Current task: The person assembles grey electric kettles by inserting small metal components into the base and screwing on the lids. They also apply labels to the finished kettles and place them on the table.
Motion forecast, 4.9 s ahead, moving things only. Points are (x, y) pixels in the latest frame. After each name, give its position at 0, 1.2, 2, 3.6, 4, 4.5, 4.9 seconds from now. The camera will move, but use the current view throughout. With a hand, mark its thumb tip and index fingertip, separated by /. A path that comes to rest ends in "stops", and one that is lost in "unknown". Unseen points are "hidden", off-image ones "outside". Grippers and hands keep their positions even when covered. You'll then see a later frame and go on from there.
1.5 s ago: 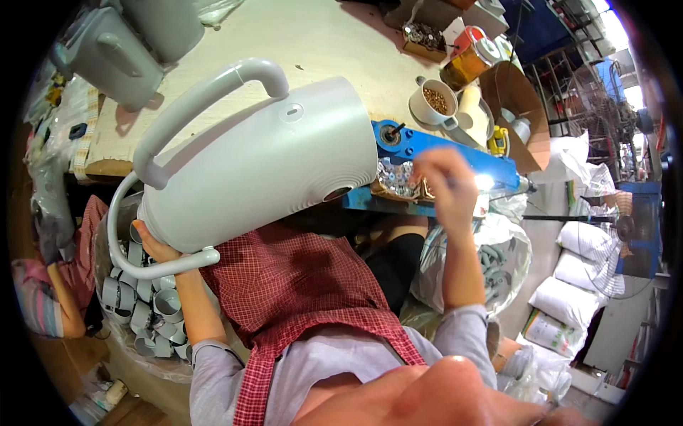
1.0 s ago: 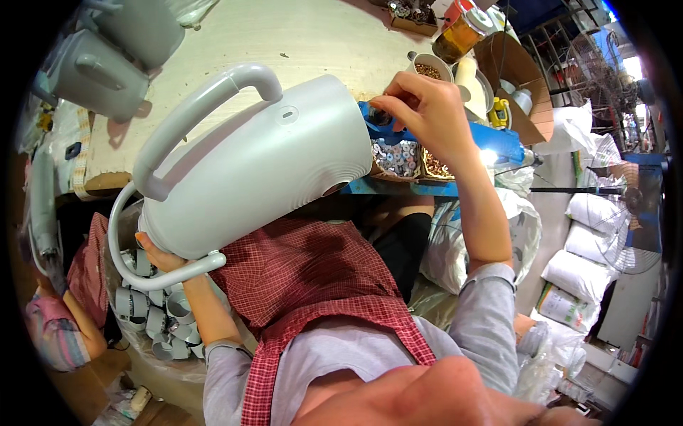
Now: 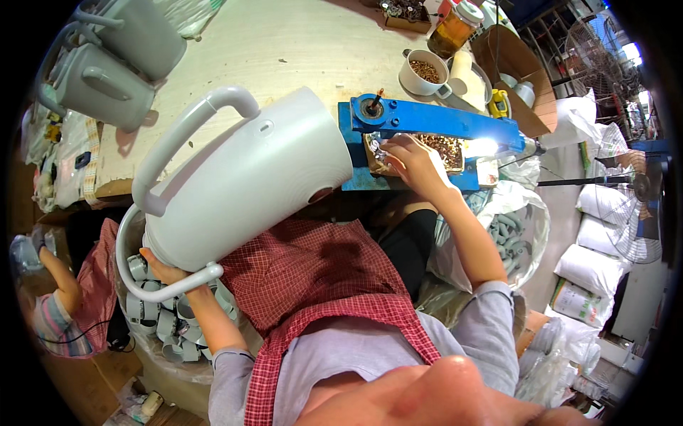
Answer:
grey kettle body: (248, 179) (287, 155) (312, 137) (223, 100) (176, 145) (277, 211) (280, 226)
round grey kettle base cap: hidden hidden hidden hidden hidden (495, 256) (392, 181)
left hand: (141, 252)/(155, 227) (149, 203)/(172, 190) (179, 168)/(207, 166) (191, 151)/(206, 141) (160, 193)/(174, 178) (171, 257)/(188, 238) (174, 273)/(192, 253)
right hand: (390, 159)/(385, 150) (404, 138)/(413, 109) (377, 69)/(371, 28) (507, 245)/(518, 241) (479, 350)/(489, 355) (504, 314)/(515, 292) (409, 303)/(429, 245)

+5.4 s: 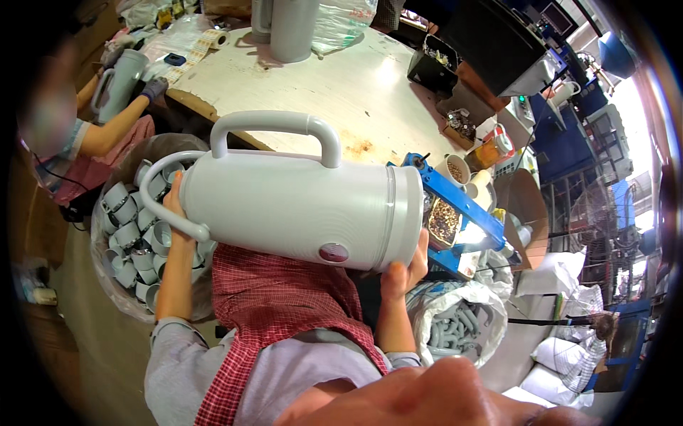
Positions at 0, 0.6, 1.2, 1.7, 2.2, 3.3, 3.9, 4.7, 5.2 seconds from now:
grey kettle body: (293, 208) (254, 185) (230, 100) (215, 49) stops
grey kettle body: hidden hidden hidden (391, 33) (391, 33) (324, 230) (286, 234) (291, 214) (286, 208)
round grey kettle base cap: (406, 218) (363, 192) (288, 177) (223, 94) (227, 89) stops
left hand: (175, 176)/(194, 176) (138, 175)/(159, 170) (184, 21)/(172, 33) outside (420, 27)/(408, 10) (221, 156)/(246, 153) (200, 171)/(222, 161) (183, 169)/(199, 158) (177, 172)/(196, 157)
right hand: (395, 255)/(401, 222) (393, 170)/(379, 132) (321, 129)/(325, 125) (354, 246)/(357, 236) (349, 257)/(352, 246) (398, 274)/(394, 269) (436, 231)/(438, 228) (431, 163)/(435, 160) (422, 160)/(431, 162)

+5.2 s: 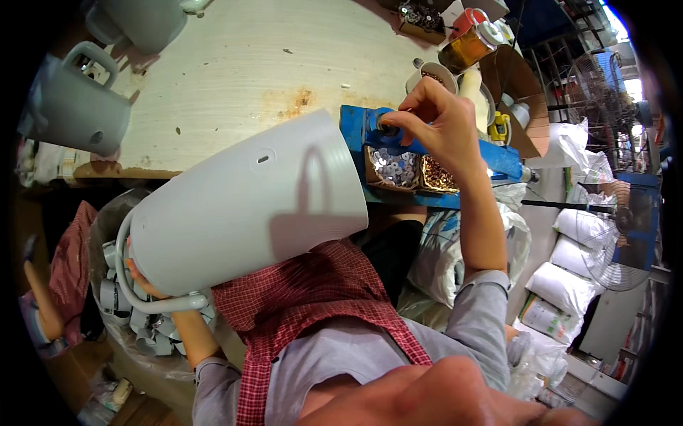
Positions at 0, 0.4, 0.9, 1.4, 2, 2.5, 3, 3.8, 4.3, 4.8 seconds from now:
grey kettle body: (251, 206) (237, 212) (241, 201) (248, 189) (251, 184) (278, 158) (418, 137) (362, 123) (344, 116) (422, 140)
grey curved side handle: hidden hidden hidden hidden hidden hidden hidden hidden (500, 260) (531, 160)
left hand: (129, 268)/(132, 238) (125, 276)/(128, 247) (126, 264)/(135, 234) (130, 251)/(137, 221) (127, 248)/(134, 220) (122, 207)/(134, 174) (310, 130)/(305, 93) (282, 127)/(270, 99) (244, 131)/(246, 115) (331, 155)/(323, 120)
right hand: (391, 116)/(406, 114) (413, 166)/(414, 157) (399, 165)/(398, 158) (404, 169)/(399, 157) (423, 119)/(425, 110) (409, 176)/(424, 148) (502, 189)/(502, 176) (486, 224)/(495, 216) (499, 262)/(504, 258) (514, 171)/(533, 136)

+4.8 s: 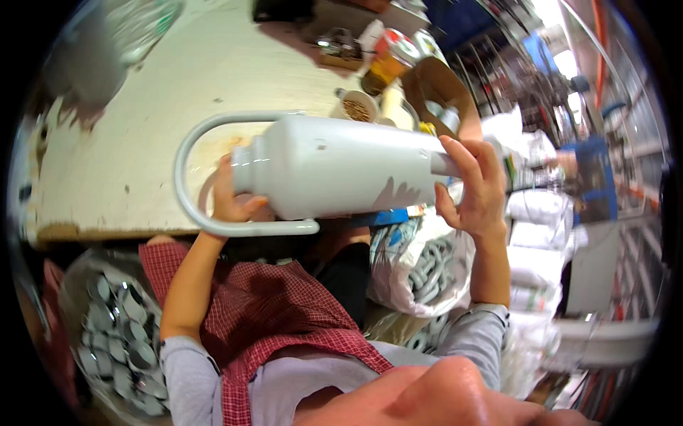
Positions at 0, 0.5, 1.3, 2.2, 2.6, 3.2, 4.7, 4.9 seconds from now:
grey kettle body: (347, 167) (315, 164) (312, 161) (323, 179) (186, 197) (173, 194) (173, 209) (176, 210)
grey curved side handle: (446, 163) (348, 141) (345, 141) (340, 102) (99, 118) (89, 147) (84, 148) (89, 153)
left hand: (265, 197)/(254, 165) (282, 197)/(269, 168) (285, 199)/(266, 176) (195, 184)/(211, 190) (84, 295)/(90, 268) (97, 303)/(102, 280) (89, 315)/(95, 283) (90, 315)/(98, 284)
right hand: (433, 177)/(442, 142) (350, 156)/(339, 133) (348, 160)/(337, 136) (377, 154)/(392, 142) (379, 188)/(380, 181) (393, 189)/(394, 185) (323, 191)/(321, 184) (333, 196)/(332, 190)

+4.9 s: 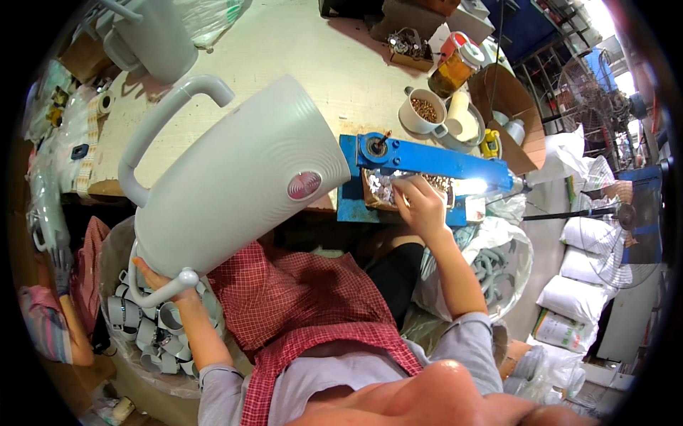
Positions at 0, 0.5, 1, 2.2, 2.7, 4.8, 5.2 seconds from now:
grey kettle body: (240, 181) (258, 186) (262, 190) (311, 172) (312, 176) (205, 164) (252, 231)
grey curved side handle: (158, 117) (185, 116) (190, 114) (296, 107) (299, 113) (168, 91) (210, 164)
left hand: (130, 262)/(146, 237) (138, 252)/(154, 233) (138, 249)/(155, 230) (169, 196)/(197, 181) (184, 197)/(203, 208) (160, 184)/(171, 179) (145, 257)/(162, 240)
right hand: (396, 188)/(397, 182) (410, 195)/(412, 190) (412, 192)/(409, 182) (431, 174)/(441, 153) (432, 163)/(441, 131) (423, 382)/(433, 389) (483, 354)/(492, 352)

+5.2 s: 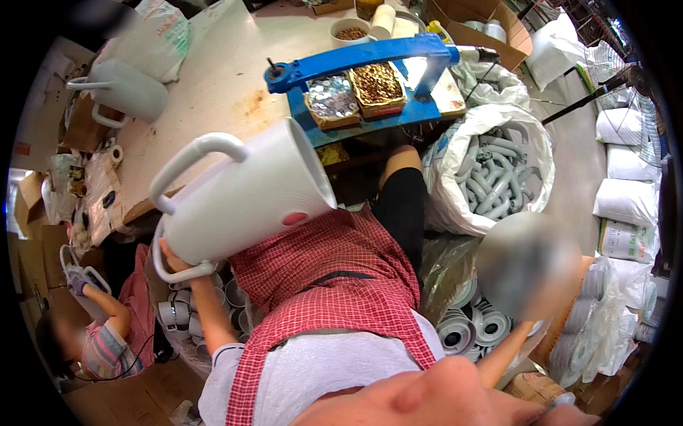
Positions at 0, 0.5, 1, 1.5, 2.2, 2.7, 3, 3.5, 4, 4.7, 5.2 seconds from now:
grey kettle body: (245, 197) (253, 193) (222, 223) (207, 233) (183, 200) (127, 186) (103, 174) (103, 167) stops
grey kettle body: hidden hidden hidden hidden (109, 68) (109, 68) (109, 68) (111, 89) (253, 213) (263, 202) (255, 204)
round grey kettle base cap: (525, 266) (347, 134) (321, 135) (291, 146) (262, 115) (218, 154) (148, 179) (141, 176) stops
grey curved side handle: (190, 154) (199, 147) (165, 187) (167, 204) (138, 165) (121, 118) (108, 125) (103, 128) stops
left hand: (161, 242)/(172, 226) (175, 247)/(184, 229) (149, 287)/(157, 269) (150, 298)/(158, 279) (131, 275)/(139, 258) (57, 224)/(63, 221) (62, 161)/(62, 162) (69, 175)/(69, 169) (168, 165)/(197, 160) (210, 163)/(205, 178) (197, 176)/(191, 191)
right hand: (528, 267)/(541, 264) (314, 208)/(311, 144) (284, 213)/(271, 134) (275, 202)/(253, 152) (231, 100)/(216, 80) (206, 132)/(211, 123) (186, 38)/(190, 11) (143, 2)/(146, 4) (308, 101)/(306, 88) (357, 87)/(353, 81) (273, 62)/(284, 58)

